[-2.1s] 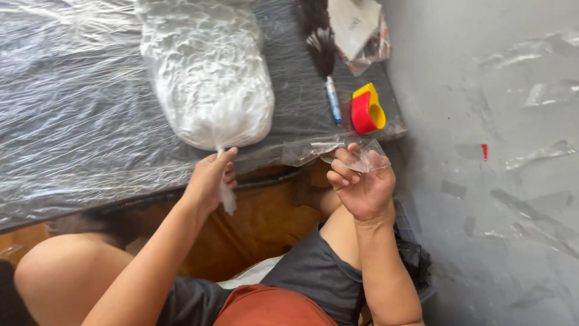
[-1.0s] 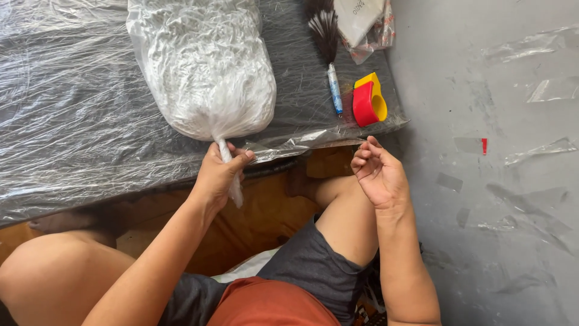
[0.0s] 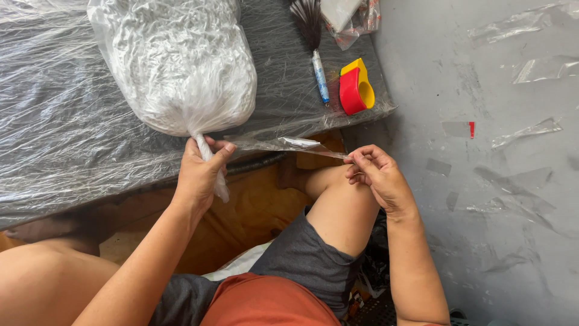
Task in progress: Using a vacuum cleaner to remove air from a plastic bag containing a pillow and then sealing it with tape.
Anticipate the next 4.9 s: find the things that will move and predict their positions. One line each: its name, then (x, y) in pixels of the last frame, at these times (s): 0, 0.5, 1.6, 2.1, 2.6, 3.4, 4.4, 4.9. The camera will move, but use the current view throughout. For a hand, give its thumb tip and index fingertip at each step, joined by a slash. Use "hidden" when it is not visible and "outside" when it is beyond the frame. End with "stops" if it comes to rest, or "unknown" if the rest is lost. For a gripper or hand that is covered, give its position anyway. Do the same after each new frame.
long strip of clear tape: (289, 145) (256, 130) (300, 134) (304, 130) (296, 130) (290, 138) stops
left hand: (232, 146)/(210, 143) (233, 144)/(212, 141) (236, 145)/(214, 141) (235, 141)/(214, 143) (233, 143)/(214, 144) (235, 145)/(214, 143) (233, 144)/(224, 140) (229, 141)/(226, 144)
right hand: (359, 157)/(353, 156) (322, 169)/(335, 145) (378, 128)/(371, 133) (391, 125)/(381, 128) (385, 94)/(385, 107) (379, 112)/(387, 107) (374, 113)/(391, 103) (371, 115)/(388, 107)

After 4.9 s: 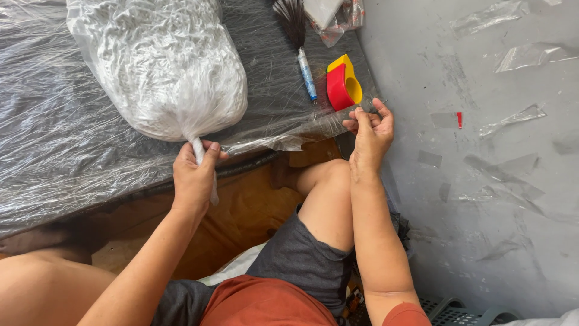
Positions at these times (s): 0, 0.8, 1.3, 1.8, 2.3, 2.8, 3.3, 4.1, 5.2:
white pillow in clear plastic bag: (159, 63) (166, 66) (198, 105) (193, 88) (178, 61) (176, 58) (173, 54) (174, 60) (177, 65)
long strip of clear tape: (276, 140) (239, 148) (204, 152) (222, 155) (233, 160) (236, 159) stops
short piece of clear tape: hidden (389, 146) (460, 246) (546, 153) (556, 36) (437, 87) (422, 91) (424, 87) (424, 80)
left hand: (216, 144)/(214, 147) (189, 152)/(185, 153) (168, 151)/(168, 152) (183, 156)/(177, 157) (190, 161)/(187, 162) stops
right hand: (359, 111)/(376, 102) (432, 153)/(445, 153) (495, 251)/(519, 258) outside outside (456, 90)/(458, 86) (440, 91)/(440, 97) (447, 78)/(459, 80) (445, 75)/(446, 73)

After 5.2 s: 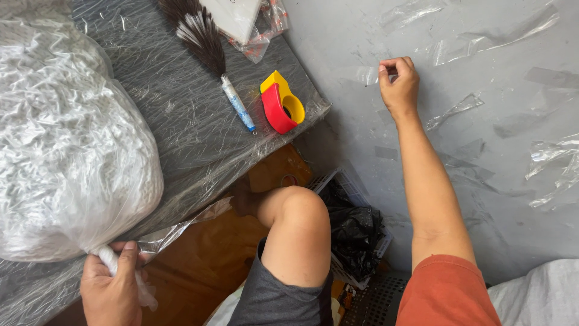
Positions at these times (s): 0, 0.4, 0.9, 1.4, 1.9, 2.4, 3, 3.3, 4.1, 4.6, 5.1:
white pillow in clear plastic bag: (68, 145) (59, 145) (22, 165) (28, 173) (30, 174) (26, 171) (16, 177) (25, 176) (30, 198) (26, 209) (22, 209)
long strip of clear tape: (185, 226) (184, 227) (179, 222) (157, 241) (162, 239) (155, 230) (133, 246) (135, 243) (116, 289) outside outside
short piece of clear tape: (364, 75) (367, 80) (343, 72) stops
left hand: (127, 248)/(123, 248) (127, 250)/(123, 251) (125, 244)/(124, 240) (124, 245)/(124, 244) (124, 244)/(128, 244) (108, 250)/(129, 250) (80, 262)/(131, 257) (86, 258)/(133, 262) (106, 281)/(153, 281) (99, 293)/(148, 286) (119, 286)/(157, 296)
right hand: (382, 70)/(383, 67) (393, 71)/(402, 64) (327, 92)/(331, 83) (172, 217)/(177, 228) (186, 220)/(188, 218) (181, 211)/(185, 212) (145, 228)/(149, 227) (150, 229)/(152, 226) (124, 291)/(124, 287) (91, 297)/(67, 324) outside/(58, 322)

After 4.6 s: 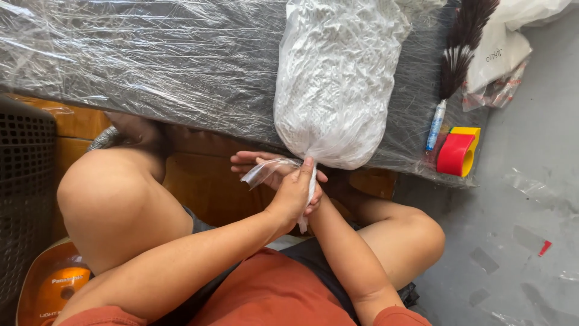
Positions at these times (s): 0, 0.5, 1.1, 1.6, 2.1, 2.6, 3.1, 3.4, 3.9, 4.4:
long strip of clear tape: (268, 169) (266, 167) (349, 179) (313, 172) (284, 167) (285, 163) (310, 165) (334, 176) (331, 182) (336, 176)
left hand: (305, 156)/(323, 180) (312, 163)/(319, 192) (317, 166)/(328, 182) (310, 165)/(324, 184) (306, 166)/(318, 173) (312, 172)/(319, 178) (317, 172)/(319, 179) (319, 177)/(325, 183) stops
right hand: (301, 154)/(250, 153) (290, 176)/(286, 149) (344, 173)/(341, 163) (317, 176)/(306, 186) (303, 161)/(264, 160) (299, 188)/(308, 167) (311, 168)/(312, 169) (351, 175)/(358, 166) (344, 190)/(341, 188) (352, 179)/(350, 172)

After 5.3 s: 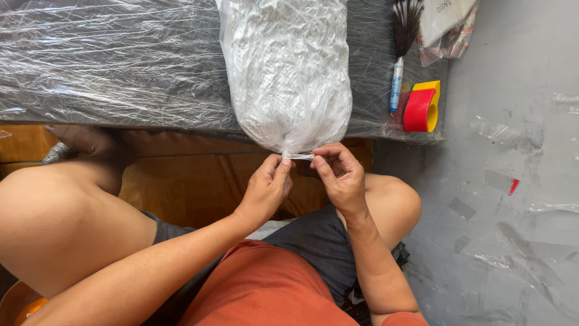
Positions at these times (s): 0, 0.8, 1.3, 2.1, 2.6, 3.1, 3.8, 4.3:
white pillow in clear plastic bag: (287, 63) (289, 66) (297, 59) (332, 32) (333, 30) (329, 22) outside outside
long strip of clear tape: (299, 156) (301, 157) (295, 158) (329, 141) hidden hidden hidden hidden
left hand: (284, 162)/(295, 169) (285, 157)/(299, 169) (293, 152)/(303, 172) (359, 245)/(373, 234) (317, 143)/(360, 116) (315, 118)/(341, 77) (315, 70)/(296, 40) (331, 28)/outside
right hand: (320, 157)/(314, 153) (320, 164)/(310, 160) (296, 167)/(304, 160) (313, 169)/(328, 141) (328, 146)/(329, 137) (343, 139)/(349, 120) (304, 89)/(319, 36) (308, 78)/(313, 17)

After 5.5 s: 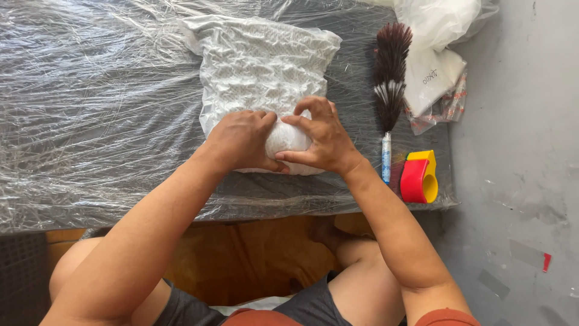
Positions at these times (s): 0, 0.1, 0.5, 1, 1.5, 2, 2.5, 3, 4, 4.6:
white pillow in clear plastic bag: (264, 101) (266, 102) (264, 93) (270, 88) (271, 98) (271, 159) (265, 151) (266, 144) (267, 122) (263, 117)
left hand: (279, 171)/(264, 130) (279, 170)/(262, 129) (289, 152)/(266, 110) (278, 146)/(273, 82) (271, 157)/(268, 97) (275, 216)/(267, 159) (277, 197)/(259, 151) (282, 158)/(249, 126) (282, 91)/(250, 99) (281, 79)/(253, 90)
right hand: (277, 159)/(283, 122) (275, 170)/(284, 116) (282, 166)/(292, 99) (291, 149)/(288, 95) (284, 157)/(288, 98) (289, 219)/(288, 151) (275, 175)/(282, 142) (273, 134)/(276, 134) (265, 63)/(271, 76) (262, 83)/(269, 70)

